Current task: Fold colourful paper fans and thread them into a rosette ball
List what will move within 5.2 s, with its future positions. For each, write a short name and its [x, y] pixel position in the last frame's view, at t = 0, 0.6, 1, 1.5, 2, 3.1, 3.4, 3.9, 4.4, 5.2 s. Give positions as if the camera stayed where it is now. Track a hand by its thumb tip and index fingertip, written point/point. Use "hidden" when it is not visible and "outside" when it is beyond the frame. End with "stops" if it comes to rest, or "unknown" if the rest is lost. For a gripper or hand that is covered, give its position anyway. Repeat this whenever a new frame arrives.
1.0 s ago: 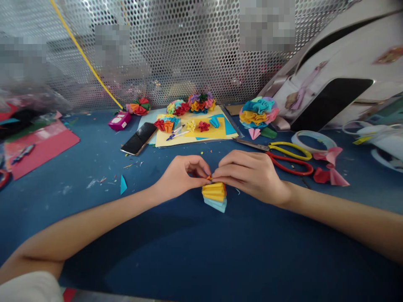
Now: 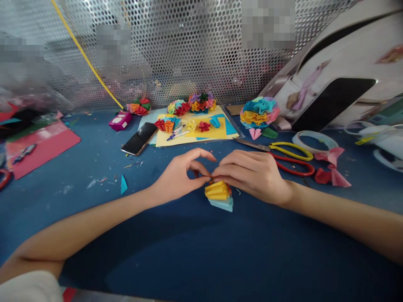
yellow, blue and orange folded paper cluster: [219, 194] [218, 192] [219, 193] [219, 194] [215, 193] [207, 173] [208, 174] [214, 183] [216, 185] [210, 187]
thin needle-like stick: hidden hidden hidden hidden [235, 174] [218, 192] [223, 164] [218, 170] [217, 169] [213, 172]
left hand: [208, 180]/[214, 163] [206, 179]/[220, 162] [203, 180]/[222, 158] [214, 184]/[219, 168] [211, 177]/[214, 184] [204, 162]/[210, 164] [204, 164]/[211, 165] [209, 171]/[213, 174] [212, 170]/[217, 173] [204, 170]/[211, 178]
right hand: [218, 175]/[217, 175] [219, 174]/[218, 176] [220, 171]/[217, 175] [217, 174]/[218, 175] [216, 173]/[219, 173] [226, 179]/[228, 185] [233, 159]/[229, 164] [232, 164]/[224, 169] [230, 165]/[224, 170] [228, 171]/[222, 175]

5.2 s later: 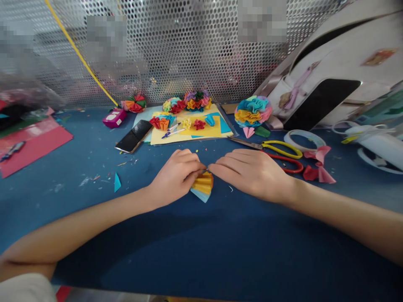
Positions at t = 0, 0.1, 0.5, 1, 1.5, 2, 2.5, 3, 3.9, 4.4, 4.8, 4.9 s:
yellow, blue and orange folded paper cluster: [203, 185] [203, 185] [205, 186] [207, 188] [207, 191] [207, 196] [204, 195] [205, 194] [204, 193] [208, 196] [206, 185] [206, 185]
left hand: [197, 167]/[204, 176] [198, 167]/[204, 176] [201, 169]/[208, 175] [203, 173]/[209, 176] [200, 174]/[204, 178] [204, 178]/[204, 182] [208, 181]/[198, 183] [207, 181]/[202, 175] [203, 179]/[201, 183] [204, 181]/[206, 183] [203, 175]/[204, 179] [203, 175]/[205, 179]
right hand: [220, 169]/[214, 173] [220, 169]/[215, 173] [219, 165]/[215, 169] [219, 167]/[215, 172] [223, 171]/[213, 174] [221, 172]/[213, 177] [217, 175]/[212, 178] [210, 175]/[209, 181] [210, 174]/[211, 178] [214, 181]/[215, 184] [212, 171]/[212, 174] [214, 171]/[214, 175]

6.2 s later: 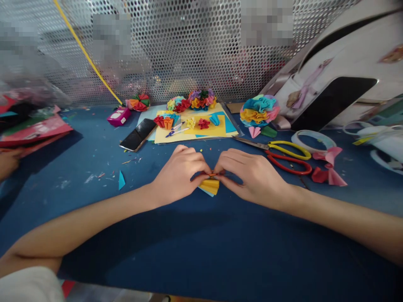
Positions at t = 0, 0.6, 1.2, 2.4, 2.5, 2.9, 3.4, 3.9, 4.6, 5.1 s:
yellow, blue and orange folded paper cluster: [210, 185] [214, 187] [209, 176] [208, 168] stops
thin needle-like stick: hidden hidden [216, 149] [221, 147] [221, 147] [221, 149] [221, 149] [221, 149] [222, 156] [222, 161]
left hand: [207, 175]/[209, 178] [205, 175]/[212, 177] [198, 171]/[196, 172] [198, 158]/[211, 150] [200, 159]/[213, 149] [206, 172]/[216, 140] [210, 183]/[218, 141] [213, 185]/[221, 146] [206, 177]/[212, 143] [205, 180]/[213, 147]
right hand: [216, 172]/[219, 178] [222, 169]/[225, 176] [230, 152]/[224, 155] [228, 153]/[223, 157] [228, 153]/[223, 157] [229, 153]/[224, 157] [228, 154]/[223, 158] [228, 154]/[223, 157] [233, 153]/[221, 155] [200, 130]/[199, 114]

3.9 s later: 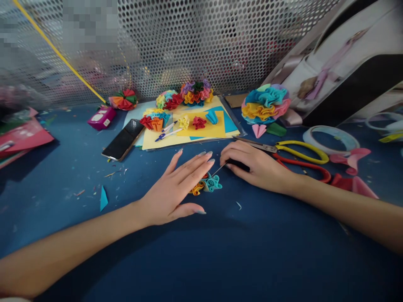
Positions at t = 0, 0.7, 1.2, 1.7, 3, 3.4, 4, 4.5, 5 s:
yellow, blue and orange folded paper cluster: [205, 183] [205, 183] [205, 183] [205, 183] [184, 197] [179, 194] [183, 199] [180, 208] [187, 199]
red folded paper fan: [199, 122] [199, 122] [199, 122] [196, 131] [215, 153] [226, 140] [222, 146] [221, 149] [220, 159]
thin needle-like stick: [219, 169] [219, 181] [219, 191] stops
left hand: [209, 215]/[218, 160] [201, 196]/[207, 154] [200, 200]/[208, 159] [197, 198]/[208, 162] [191, 194]/[205, 166] [176, 204]/[194, 171] [176, 205]/[190, 186] [168, 219]/[180, 219] [183, 204]/[183, 193]
right hand: [228, 163]/[222, 167] [233, 161]/[219, 165] [194, 132]/[192, 113] [198, 135]/[193, 134] [219, 149]/[212, 147] [230, 136]/[226, 133] [228, 142]/[222, 139] [227, 145]/[219, 144] [222, 155]/[218, 150]

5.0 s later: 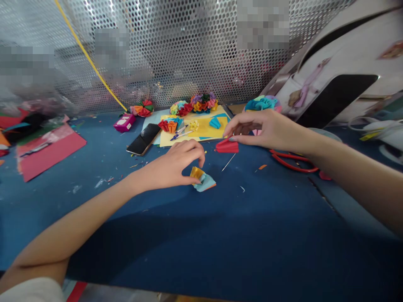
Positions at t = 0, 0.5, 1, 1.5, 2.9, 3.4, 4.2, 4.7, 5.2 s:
red folded paper fan: [227, 147] [221, 190] [212, 195] [214, 197] [210, 193] [211, 194] [210, 193] [210, 191] [212, 186]
left hand: [200, 180]/[201, 171] [205, 186]/[202, 184] [205, 185]/[201, 188] [208, 189]/[202, 188] [202, 184]/[198, 187] [204, 186]/[199, 187] [200, 183]/[204, 184] [199, 179]/[206, 177] [201, 175]/[207, 179]
right hand: [230, 140]/[226, 139] [218, 182]/[219, 176] [213, 188]/[214, 186] [218, 188]/[219, 187] [209, 182]/[213, 182] [209, 178]/[212, 180] [214, 177]/[217, 183] [216, 177]/[218, 181] [218, 173]/[219, 176]

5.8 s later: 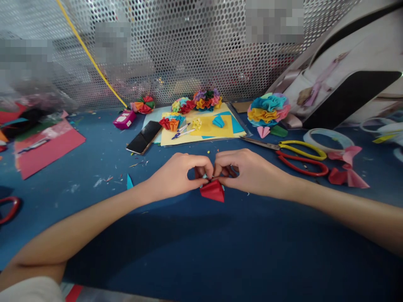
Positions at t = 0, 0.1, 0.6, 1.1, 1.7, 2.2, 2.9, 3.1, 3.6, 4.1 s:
yellow, blue and orange folded paper cluster: [205, 176] [205, 175] [208, 174] [208, 174] [207, 172] [207, 170] [208, 171] [208, 171] [208, 172] [215, 172]
left hand: [203, 179]/[209, 181] [202, 177]/[210, 179] [200, 177]/[210, 173] [200, 179]/[209, 173] [200, 180]/[206, 169] [198, 174]/[210, 167] [200, 174]/[215, 161] [200, 174]/[214, 161] [205, 177]/[208, 176] [206, 175]/[206, 181]
right hand: [220, 177]/[220, 181] [221, 176]/[220, 180] [216, 176]/[218, 179] [215, 170]/[217, 177] [212, 170]/[211, 173] [213, 169]/[212, 173] [213, 169]/[213, 174] [214, 169]/[214, 174] [214, 169]/[214, 171] [223, 157]/[220, 160]

